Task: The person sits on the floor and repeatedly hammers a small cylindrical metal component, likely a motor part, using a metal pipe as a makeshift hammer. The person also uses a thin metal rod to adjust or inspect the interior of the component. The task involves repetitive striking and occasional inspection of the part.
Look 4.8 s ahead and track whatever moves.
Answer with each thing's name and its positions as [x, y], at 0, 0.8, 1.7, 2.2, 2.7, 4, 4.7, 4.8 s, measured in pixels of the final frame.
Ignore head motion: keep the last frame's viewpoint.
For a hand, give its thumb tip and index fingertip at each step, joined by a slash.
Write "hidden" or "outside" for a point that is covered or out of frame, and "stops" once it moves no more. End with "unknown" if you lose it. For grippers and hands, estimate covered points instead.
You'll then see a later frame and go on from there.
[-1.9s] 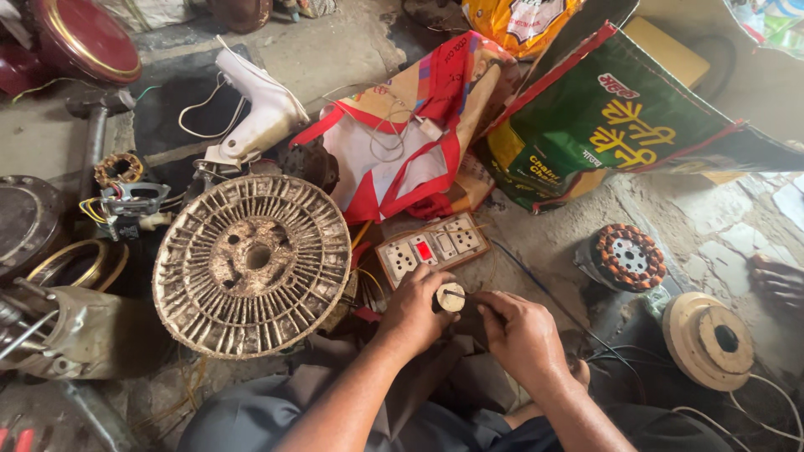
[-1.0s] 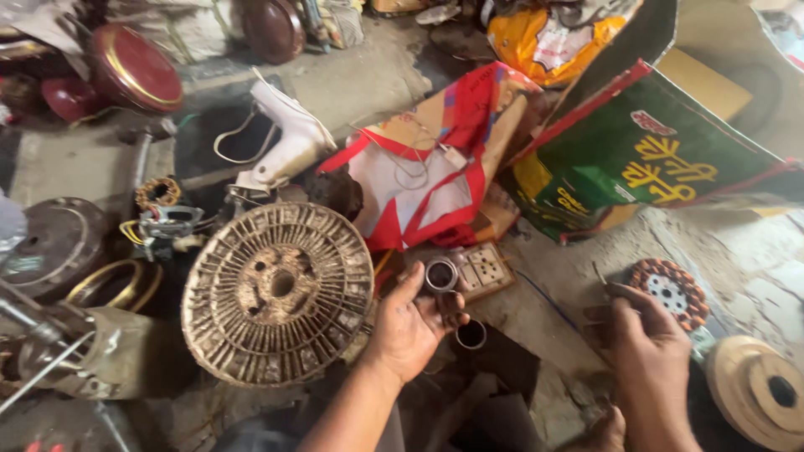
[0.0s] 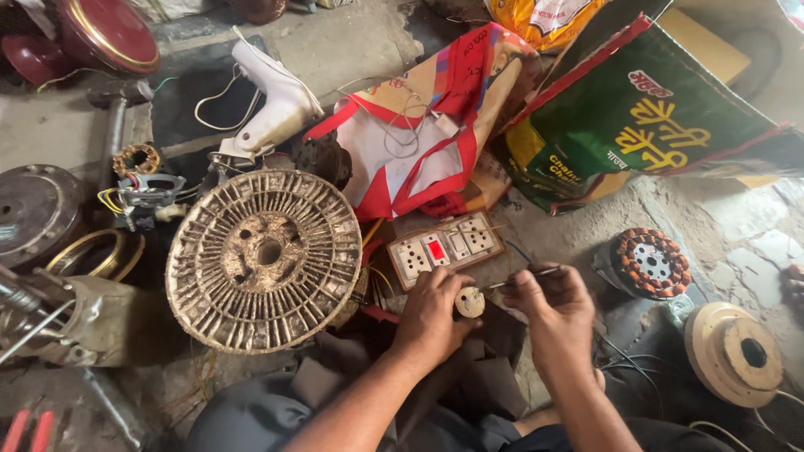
small cylindrical metal component: [470, 303] [462, 300] [432, 248] [472, 277] [470, 279] [460, 300] [467, 298] [467, 298]
thin metal rod: [518, 280] [487, 291] [544, 263] [501, 280] [488, 287] hidden hidden hidden
left hand: [477, 323]/[470, 282] [473, 323]/[460, 281] [412, 240]/[442, 235] [491, 305]/[477, 253] [480, 303]/[480, 253] [465, 320]/[461, 279] [477, 309]/[481, 286] [477, 308]/[482, 286]
right hand: [525, 274]/[531, 269] [485, 294]/[493, 288] [557, 266]/[571, 244] [528, 296]/[546, 268] [506, 307]/[512, 290] [476, 307]/[467, 295] [471, 307]/[469, 279] [473, 308]/[472, 277]

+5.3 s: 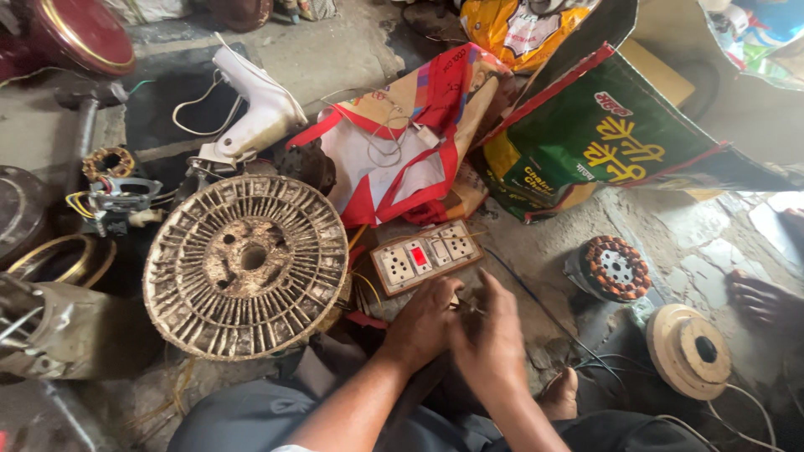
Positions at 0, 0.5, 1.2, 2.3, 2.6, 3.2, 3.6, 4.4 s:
small cylindrical metal component: [454, 301] [456, 305] hidden [409, 268] [418, 257] [407, 245] [394, 233] [407, 233]
thin metal rod: hidden [470, 305] hidden [367, 252] [368, 238] [350, 228] [336, 220] [357, 218]
short hollow metal pipe: [444, 318] [444, 318] [444, 318] [444, 318] [444, 318] [444, 318] [454, 296] [575, 272]
heavy steel cylinder: hidden hidden [494, 343] [587, 350] [553, 333] hidden hidden [498, 344]
left hand: [457, 312]/[460, 287] [466, 311]/[461, 284] [463, 313]/[456, 285] [394, 243]/[401, 244] [394, 241]/[408, 233] [384, 231]/[396, 228] [380, 222]/[384, 219] [395, 223]/[397, 221]
right hand: [459, 319]/[480, 284] [537, 395]/[533, 373] [530, 344]/[570, 324] [566, 341]/[557, 345] [536, 337]/[533, 345] [485, 349]/[476, 315] [445, 306]/[460, 282] [548, 282]/[585, 270]

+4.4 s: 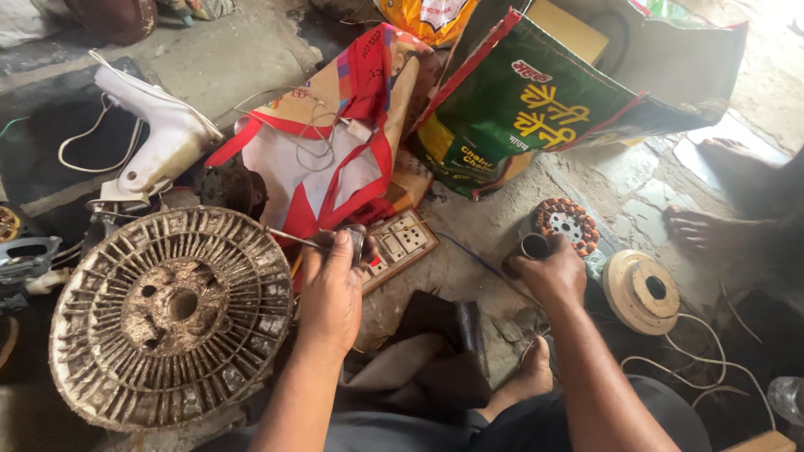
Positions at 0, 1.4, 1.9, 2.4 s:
small cylindrical metal component: [353, 244] [343, 289] [410, 290] hidden
thin metal rod: [294, 239] [297, 312] hidden hidden
short hollow metal pipe: [535, 247] [561, 292] [515, 328] [514, 331]
heavy steel cylinder: [469, 331] [469, 331] [469, 331] [442, 309]
left hand: [338, 236]/[340, 232] [343, 313]/[342, 301] [431, 301]/[414, 286] [393, 286]/[360, 262]
right hand: [511, 261]/[546, 241] [531, 302]/[565, 290] [497, 339]/[518, 311] [441, 341]/[467, 295]

